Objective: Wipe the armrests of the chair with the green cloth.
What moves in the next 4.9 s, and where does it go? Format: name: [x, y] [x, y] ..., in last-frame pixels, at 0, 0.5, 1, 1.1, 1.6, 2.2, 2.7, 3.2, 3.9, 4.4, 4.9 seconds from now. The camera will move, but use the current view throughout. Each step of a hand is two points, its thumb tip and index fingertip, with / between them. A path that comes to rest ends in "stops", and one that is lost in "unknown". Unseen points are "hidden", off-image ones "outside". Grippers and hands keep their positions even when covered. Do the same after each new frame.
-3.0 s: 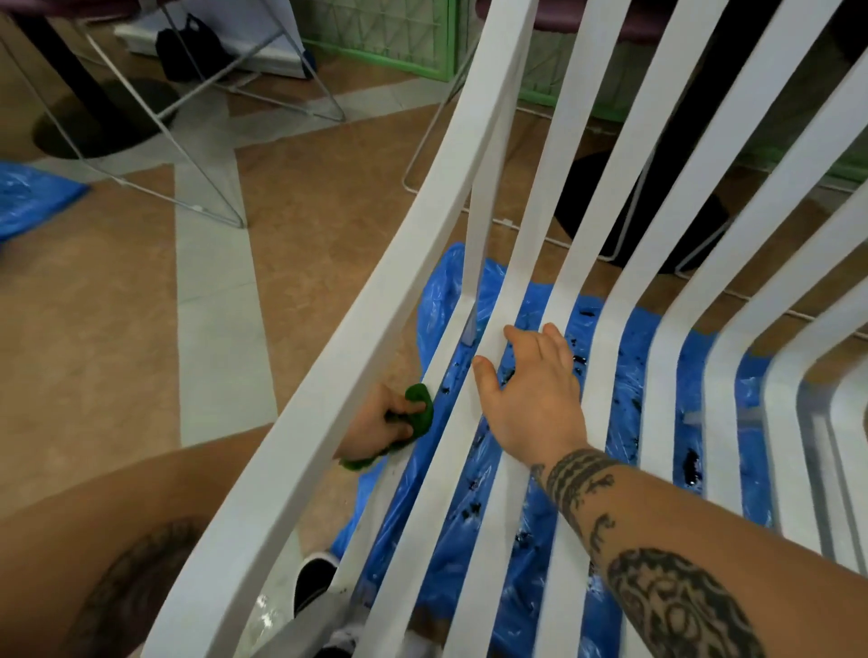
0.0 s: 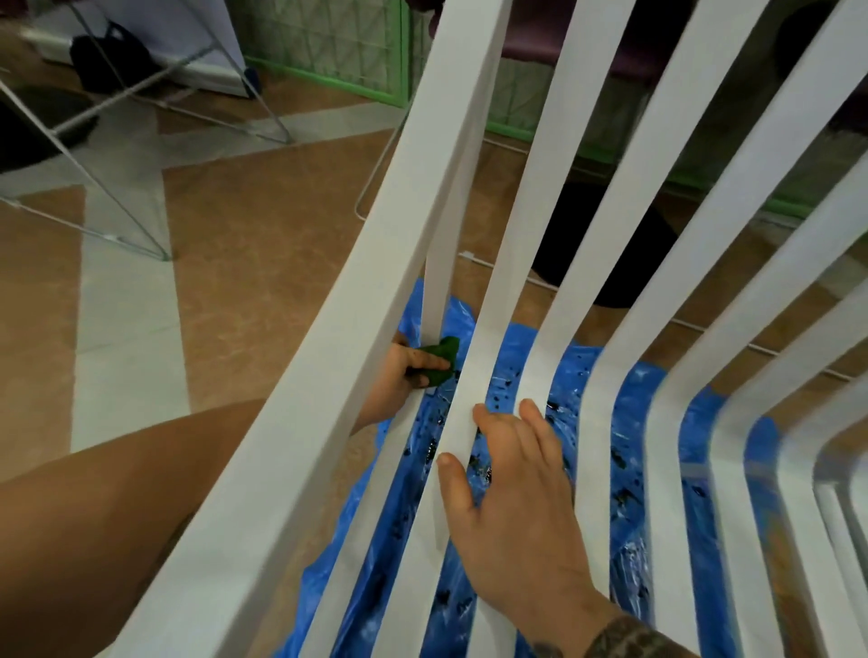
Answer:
green cloth: [437, 361] [402, 359] [438, 366] [437, 359] [313, 250] hidden hidden hidden hidden hidden hidden
left hand: [415, 372]/[444, 364] [388, 357]/[401, 345] [435, 337]/[432, 343] [427, 331]/[434, 337] [307, 214]/[317, 224] unknown

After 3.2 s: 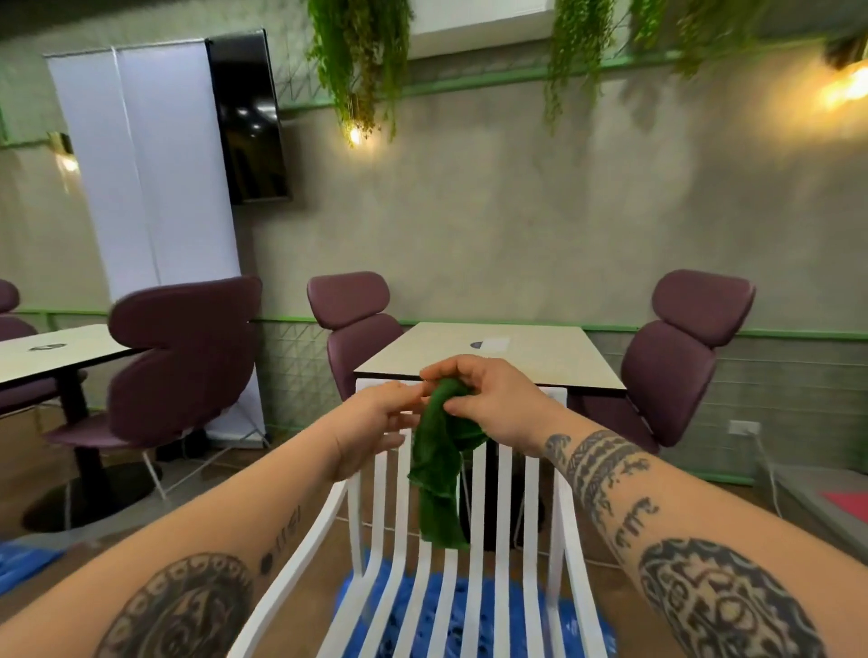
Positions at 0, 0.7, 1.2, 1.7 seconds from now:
green cloth: [442, 454] [476, 392] [589, 356] [720, 495]
left hand: [427, 381]/[440, 397] [475, 366]/[473, 358] [578, 341]/[564, 340] [686, 482]/[684, 481]
right hand: [447, 405]/[424, 378] [482, 363]/[487, 362] [598, 347]/[601, 344] [750, 477]/[757, 489]

